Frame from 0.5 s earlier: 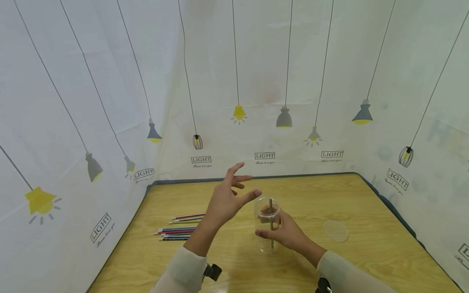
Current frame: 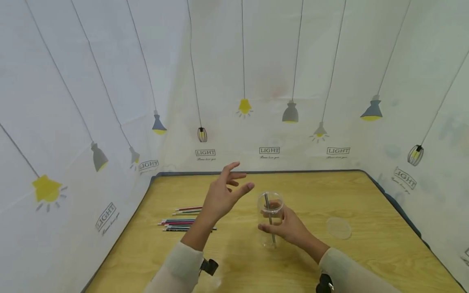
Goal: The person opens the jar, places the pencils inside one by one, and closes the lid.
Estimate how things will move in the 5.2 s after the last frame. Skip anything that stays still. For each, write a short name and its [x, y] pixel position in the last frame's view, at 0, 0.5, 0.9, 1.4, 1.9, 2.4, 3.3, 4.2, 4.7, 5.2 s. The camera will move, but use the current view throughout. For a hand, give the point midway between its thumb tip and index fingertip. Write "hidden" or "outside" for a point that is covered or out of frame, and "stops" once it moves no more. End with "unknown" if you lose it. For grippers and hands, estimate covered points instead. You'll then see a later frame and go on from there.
black pencil: [190, 230] [190, 230] [190, 230] [190, 230] [190, 230] [188, 234] [206, 225] [226, 186] [237, 170] [252, 164]
left hand: [246, 171] [231, 189] [210, 214] [198, 226] [198, 226] [198, 228] [215, 212] [227, 169] [234, 152] [248, 147]

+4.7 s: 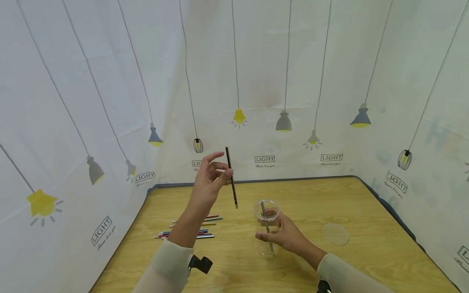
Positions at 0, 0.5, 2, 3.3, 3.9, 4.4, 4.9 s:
black pencil: [232, 177] [246, 172] [257, 178] [267, 227] stops
left hand: [229, 161] [242, 155] [253, 160] [250, 162] [233, 166] [219, 180] [199, 224]

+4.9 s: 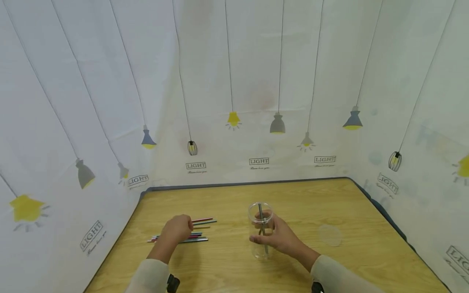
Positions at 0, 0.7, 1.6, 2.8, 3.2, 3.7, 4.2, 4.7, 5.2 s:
dark green pencil: hidden [181, 241] [182, 243] [203, 209] [212, 189] [222, 179] [233, 179] [240, 181] [245, 183]
left hand: [192, 227] [190, 233] [188, 238] [209, 202] [215, 184] [224, 176] [233, 175] [241, 177] [245, 180]

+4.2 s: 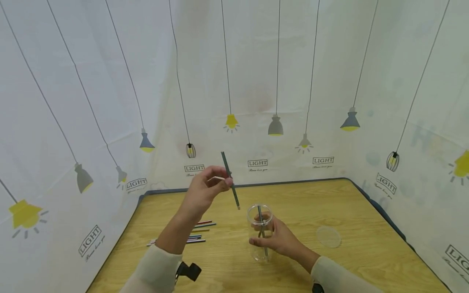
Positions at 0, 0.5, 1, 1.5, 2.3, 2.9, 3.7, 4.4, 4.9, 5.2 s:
dark green pencil: [231, 181] [239, 183] [243, 185] [247, 188] [248, 191] [261, 229] stops
left hand: [231, 177] [239, 179] [243, 182] [248, 183] [248, 184] [236, 177] [211, 207] [194, 234] [194, 237] [193, 239]

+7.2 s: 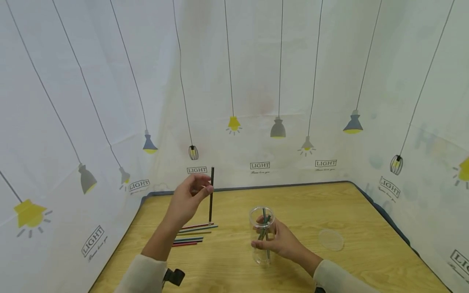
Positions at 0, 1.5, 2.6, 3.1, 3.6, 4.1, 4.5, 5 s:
dark brown pencil: [211, 196] [245, 186] [260, 230] stops
left hand: [214, 181] [243, 171] [248, 173] [242, 173] [232, 181] [224, 192] [212, 204] [204, 226]

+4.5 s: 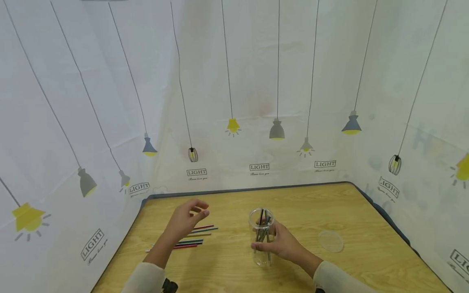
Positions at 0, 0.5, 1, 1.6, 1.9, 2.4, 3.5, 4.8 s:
red pencil: [172, 248] [172, 248] [172, 248] [174, 248] [173, 250] [172, 251] [180, 240] [223, 202]
left hand: [211, 206] [204, 228] [201, 238] [199, 241] [199, 241] [198, 242] [201, 224] [219, 179]

